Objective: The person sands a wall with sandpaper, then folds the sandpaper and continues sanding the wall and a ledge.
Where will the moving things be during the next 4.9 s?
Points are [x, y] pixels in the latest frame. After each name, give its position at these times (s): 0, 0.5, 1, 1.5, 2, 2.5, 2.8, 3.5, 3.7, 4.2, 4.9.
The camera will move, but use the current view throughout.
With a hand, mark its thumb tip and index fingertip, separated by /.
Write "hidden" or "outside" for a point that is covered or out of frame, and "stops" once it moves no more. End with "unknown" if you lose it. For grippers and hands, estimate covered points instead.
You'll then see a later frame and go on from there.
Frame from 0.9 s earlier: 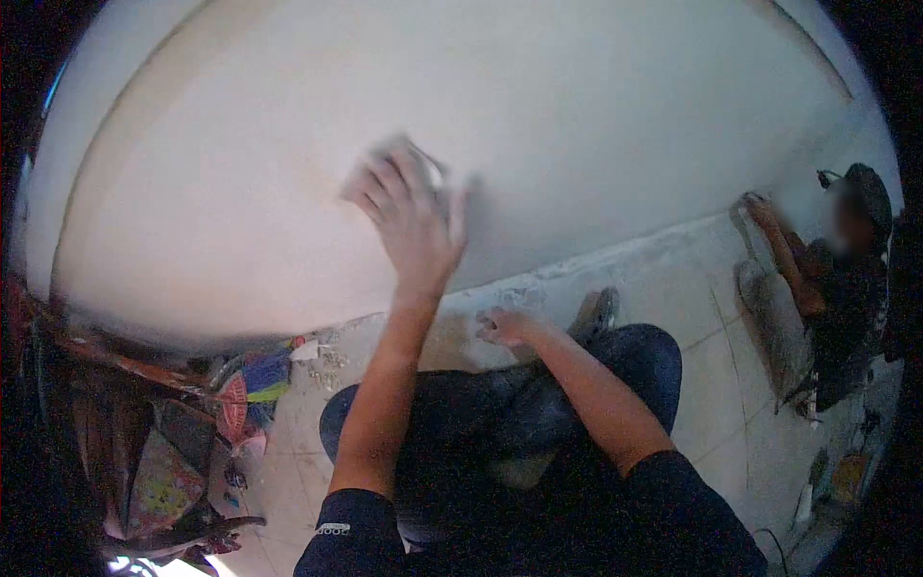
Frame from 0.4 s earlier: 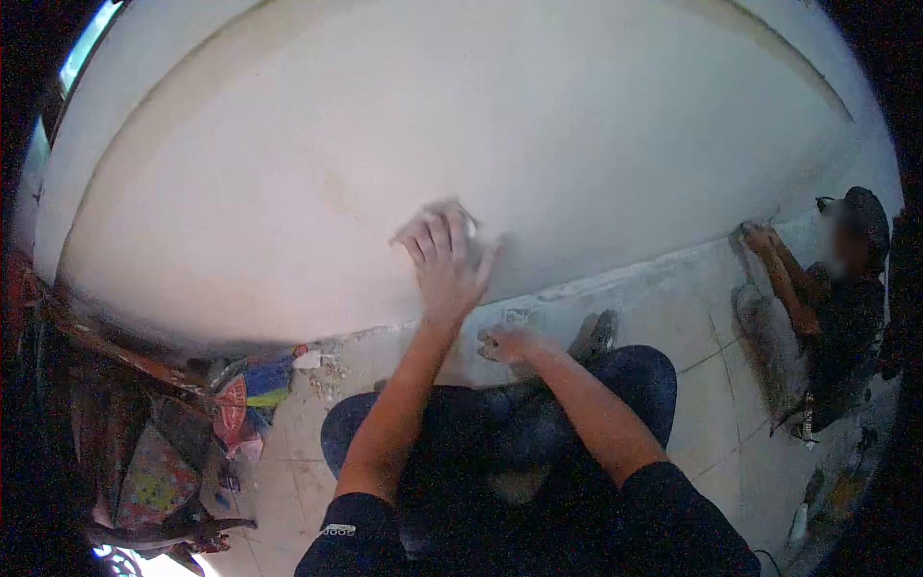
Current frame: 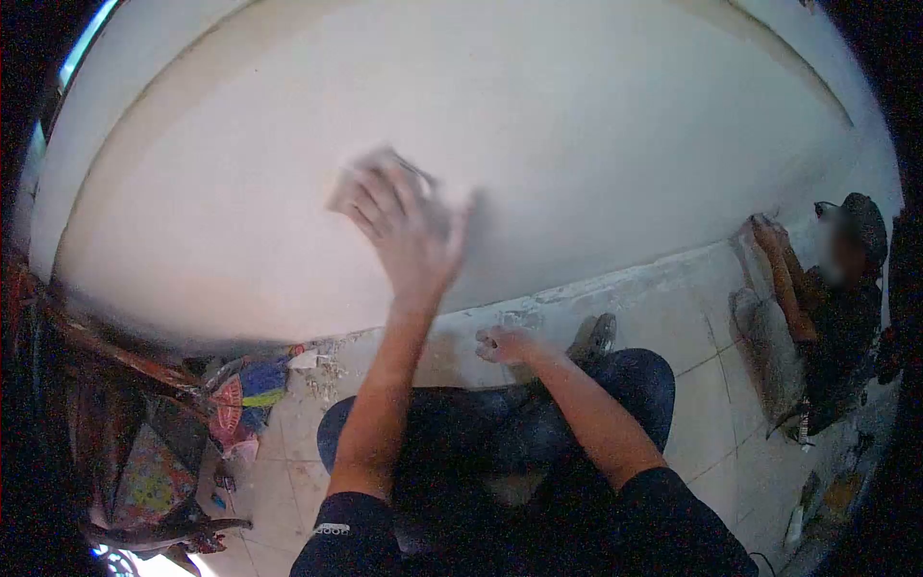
worn piece of sandpaper: [384, 183] [396, 201] [381, 187] [340, 157] [375, 170] [409, 217] [391, 226] [407, 219] [413, 248] [457, 293] [472, 287]
left hand: [469, 200]/[388, 160] [473, 208]/[389, 169] [467, 201]/[385, 162] [451, 185]/[371, 138] [464, 188]/[383, 144] [473, 223]/[408, 184] [460, 220]/[393, 188] [452, 186]/[390, 151] [461, 227]/[432, 197] [448, 275]/[443, 262] [454, 311]/[453, 308]
right hand: [476, 351]/[481, 333] [478, 352]/[480, 334] [479, 356]/[482, 337] [478, 356]/[482, 336] [477, 354]/[480, 335] [473, 354]/[479, 335] [472, 355]/[478, 336] [477, 358]/[483, 339] [474, 354]/[479, 335] [469, 308]/[464, 286] [494, 290]/[497, 277]

